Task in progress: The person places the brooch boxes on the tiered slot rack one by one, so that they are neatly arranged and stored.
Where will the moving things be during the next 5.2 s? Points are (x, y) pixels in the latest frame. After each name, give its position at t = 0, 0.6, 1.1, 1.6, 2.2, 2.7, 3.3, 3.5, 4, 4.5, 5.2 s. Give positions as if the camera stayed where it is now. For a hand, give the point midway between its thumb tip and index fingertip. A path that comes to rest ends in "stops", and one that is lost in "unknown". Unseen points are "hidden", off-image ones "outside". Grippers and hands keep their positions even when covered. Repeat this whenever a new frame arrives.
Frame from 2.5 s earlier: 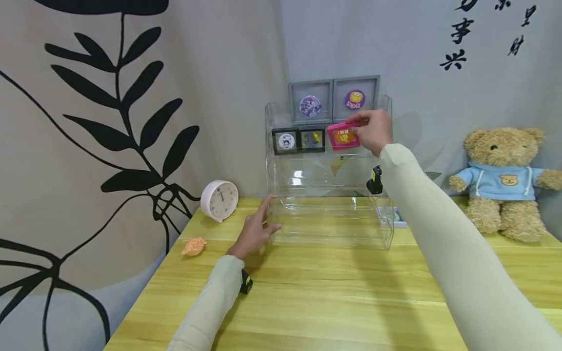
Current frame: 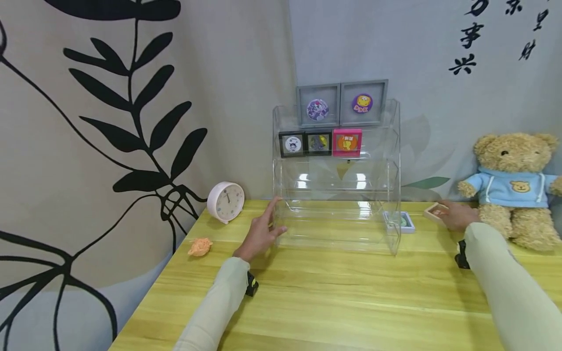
cream brooch box with orange badge: hidden hidden (430, 214) (428, 216) (435, 197) (417, 183) (368, 167) (356, 164) (336, 167) (323, 171) (311, 171)

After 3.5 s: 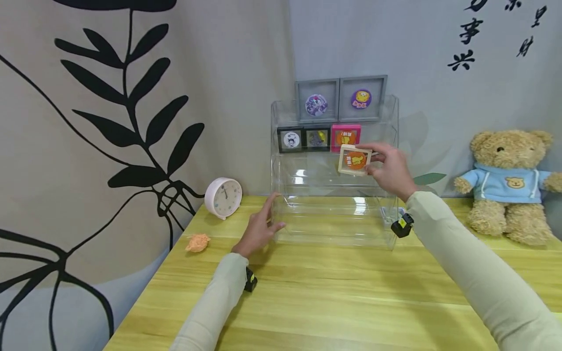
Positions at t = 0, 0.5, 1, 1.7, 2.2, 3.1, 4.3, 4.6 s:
cream brooch box with orange badge: (355, 160) (335, 163) (321, 168) (309, 168) stops
right hand: (357, 159) (336, 160) (322, 165) (312, 165) (313, 165) (406, 170) (394, 213) (395, 216)

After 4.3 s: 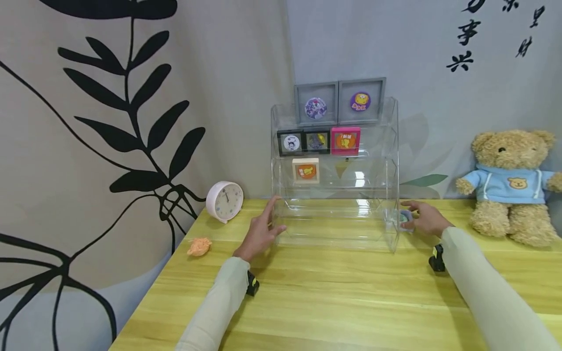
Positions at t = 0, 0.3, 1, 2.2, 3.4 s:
lavender brooch box with green badge: (399, 219) (403, 219) (407, 218) (420, 177) (351, 163)
right hand: (395, 215) (397, 218) (404, 215) (423, 174) (353, 160)

